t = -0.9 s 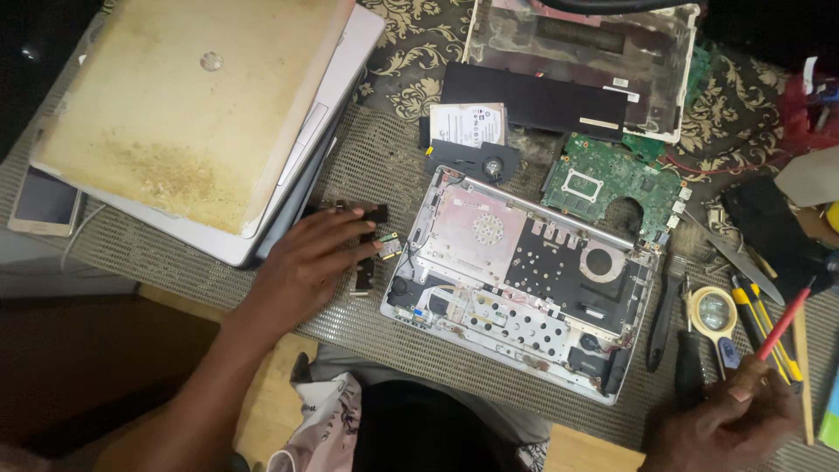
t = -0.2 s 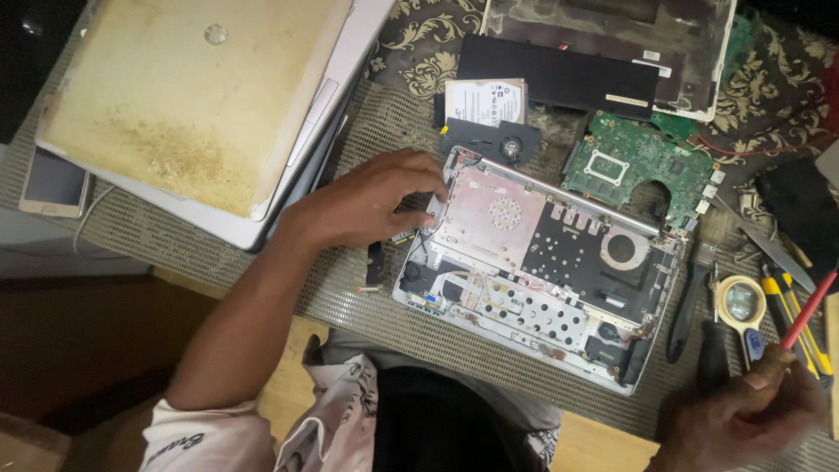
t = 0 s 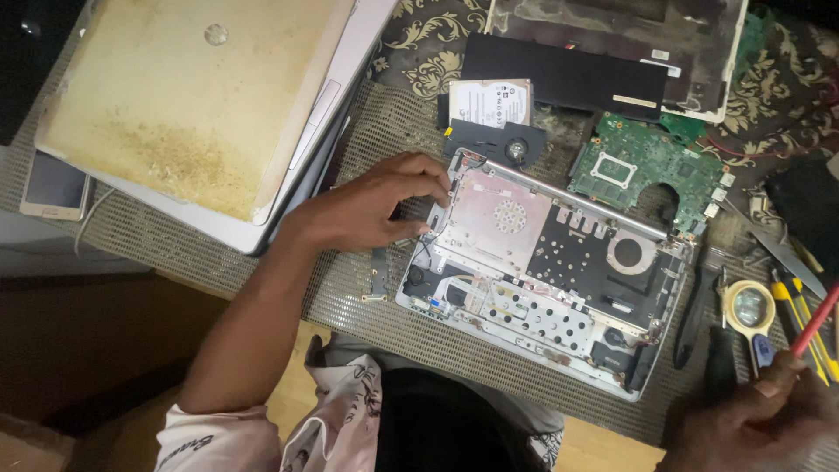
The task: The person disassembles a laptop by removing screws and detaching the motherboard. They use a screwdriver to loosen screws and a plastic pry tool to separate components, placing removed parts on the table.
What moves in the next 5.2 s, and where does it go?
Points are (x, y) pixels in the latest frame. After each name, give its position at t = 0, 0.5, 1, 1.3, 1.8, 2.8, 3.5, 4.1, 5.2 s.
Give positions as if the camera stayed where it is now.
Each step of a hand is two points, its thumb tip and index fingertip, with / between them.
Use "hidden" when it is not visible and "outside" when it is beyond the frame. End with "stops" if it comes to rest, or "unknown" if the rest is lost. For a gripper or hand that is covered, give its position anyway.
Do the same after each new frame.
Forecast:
red screwdriver: (800, 346) (791, 343) (790, 337) (792, 340) (794, 339) (803, 339) (791, 217) (545, 76) (792, 235)
left hand: (425, 235)/(445, 214) (413, 222)/(428, 234) (410, 208)/(421, 223) (425, 198)/(452, 186) (428, 200)/(450, 194) (440, 192)/(472, 144) (452, 166)/(469, 147) (454, 169)/(465, 144) (456, 169)/(470, 150)
right hand: (796, 361)/(783, 360) (744, 330)/(794, 355) (787, 357)/(789, 360) (790, 358)/(792, 363) (795, 355)/(793, 362) (798, 361)/(797, 363) (833, 209)/outside (554, 66)/(593, 7) outside

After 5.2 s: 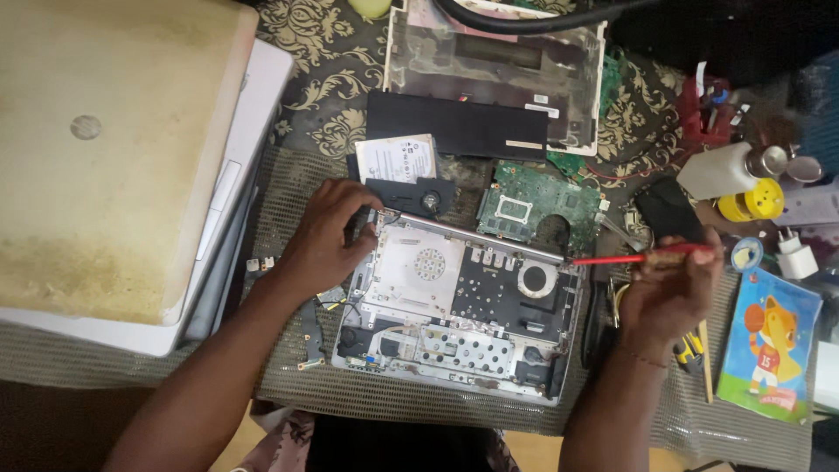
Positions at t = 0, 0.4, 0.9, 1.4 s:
red screwdriver: (649, 257) (640, 258) (632, 257) (627, 264)
right hand: (690, 250)/(707, 234) (686, 253)/(704, 236) (690, 251)/(705, 232) (673, 252)/(691, 230)

